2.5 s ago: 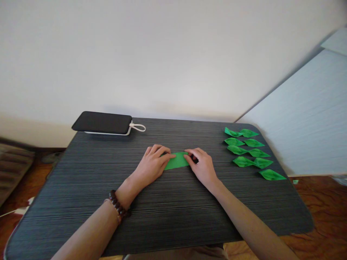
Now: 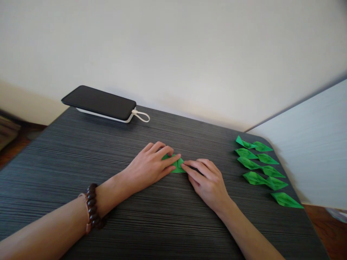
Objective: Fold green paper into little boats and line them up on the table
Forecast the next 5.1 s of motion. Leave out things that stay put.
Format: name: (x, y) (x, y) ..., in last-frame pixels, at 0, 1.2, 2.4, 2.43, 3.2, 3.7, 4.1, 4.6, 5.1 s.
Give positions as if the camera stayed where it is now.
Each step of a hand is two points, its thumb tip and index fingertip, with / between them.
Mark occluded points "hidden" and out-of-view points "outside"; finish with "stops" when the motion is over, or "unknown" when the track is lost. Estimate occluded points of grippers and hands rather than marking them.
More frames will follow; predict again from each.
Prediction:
green origami paper: (175, 164) (176, 164) (177, 164) (177, 164) (176, 165) (177, 164) (175, 163) (173, 167) (170, 188)
left hand: (174, 167)/(182, 158) (174, 167)/(180, 159) (176, 165)/(181, 159) (177, 165)/(181, 158) (181, 165)/(180, 157) (181, 165)/(183, 154) (181, 164)/(181, 154) (179, 164)/(180, 162) (178, 171)/(179, 177)
right hand: (190, 173)/(181, 166) (189, 172)/(181, 167) (193, 173)/(186, 168) (193, 173)/(186, 169) (192, 170)/(186, 166) (193, 169)/(188, 164) (186, 167)/(183, 162) (189, 167)/(185, 169) (185, 174)/(184, 177)

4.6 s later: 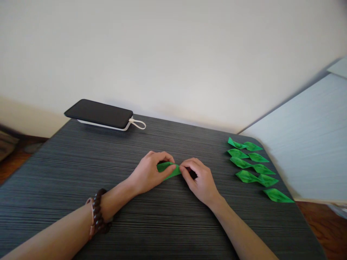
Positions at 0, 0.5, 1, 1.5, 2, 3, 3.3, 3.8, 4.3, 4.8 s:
green origami paper: (168, 169) (165, 189) (167, 190) (164, 190) (167, 185) (173, 169) (176, 166) (177, 164) stops
left hand: (173, 166)/(174, 165) (172, 173)/(174, 179) (168, 175)/(169, 180) (167, 174)/(171, 180) (168, 172)/(172, 176) (166, 162)/(172, 159) (166, 165)/(173, 161) (169, 172)/(174, 166) (168, 173)/(175, 166) (169, 177)/(180, 168)
right hand: (182, 169)/(179, 171) (179, 175)/(178, 178) (182, 178)/(181, 181) (186, 177)/(179, 179) (186, 177)/(181, 176) (182, 178)/(177, 172) (178, 185)/(177, 166) (187, 169)/(181, 166) (184, 174)/(182, 171) (185, 164)/(189, 165)

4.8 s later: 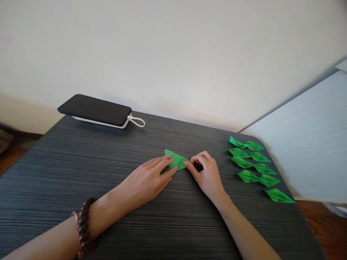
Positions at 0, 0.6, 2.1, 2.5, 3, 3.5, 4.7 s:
right hand: (186, 163)/(190, 165) (190, 162)/(190, 163) (185, 166)/(190, 160) (191, 165)/(191, 156) (194, 164)/(192, 155) (192, 165)/(191, 156) (186, 167)/(187, 154)

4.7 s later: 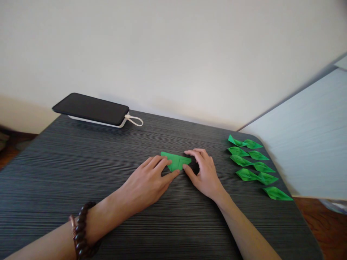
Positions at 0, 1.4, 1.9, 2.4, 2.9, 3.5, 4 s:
green origami paper: (175, 161) (174, 165) (173, 172) stops
left hand: (168, 178)/(180, 171) (166, 166)/(172, 155) (167, 169)/(168, 166) (166, 170)/(166, 168) (164, 171)/(174, 167) (163, 178)/(171, 171) (162, 179)/(171, 170)
right hand: (185, 166)/(185, 153) (179, 167)/(178, 155) (179, 169)/(176, 165) (180, 169)/(175, 166) (182, 172)/(175, 168) (184, 176)/(179, 169) (184, 174)/(177, 168)

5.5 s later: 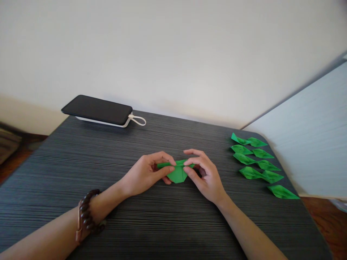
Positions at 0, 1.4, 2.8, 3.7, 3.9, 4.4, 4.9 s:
green origami paper: (177, 171) (176, 170) (181, 179) (176, 179) (175, 180) (175, 178) (175, 177)
left hand: (175, 169)/(175, 165) (176, 168)/(177, 164) (168, 178)/(179, 178) (167, 175)/(176, 172) (172, 175)/(177, 175) (165, 174)/(178, 170) (167, 172)/(179, 170)
right hand: (187, 170)/(184, 166) (179, 170)/(180, 169) (184, 175)/(184, 179) (188, 177)/(181, 179) (186, 178)/(178, 180) (193, 178)/(181, 175) (191, 178)/(179, 172)

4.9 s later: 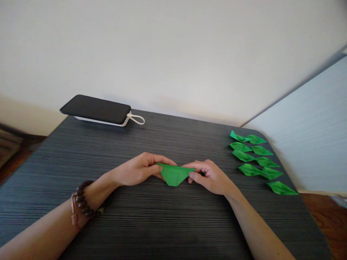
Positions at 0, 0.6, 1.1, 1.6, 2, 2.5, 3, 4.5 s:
green origami paper: (174, 175) (174, 174) (176, 166) (174, 164) (174, 158) (177, 162) (172, 174) (172, 167)
left hand: (166, 169)/(178, 167) (166, 170)/(177, 168) (168, 158)/(168, 152) (167, 153)/(161, 150) (171, 172)/(172, 155) (171, 175)/(177, 165) (165, 162)/(172, 167) (168, 158)/(168, 157)
right hand: (190, 175)/(179, 170) (190, 172)/(180, 170) (190, 169)/(186, 165) (194, 169)/(181, 168) (190, 170)/(177, 165) (187, 168)/(182, 166) (185, 168)/(181, 162) (185, 167)/(182, 162)

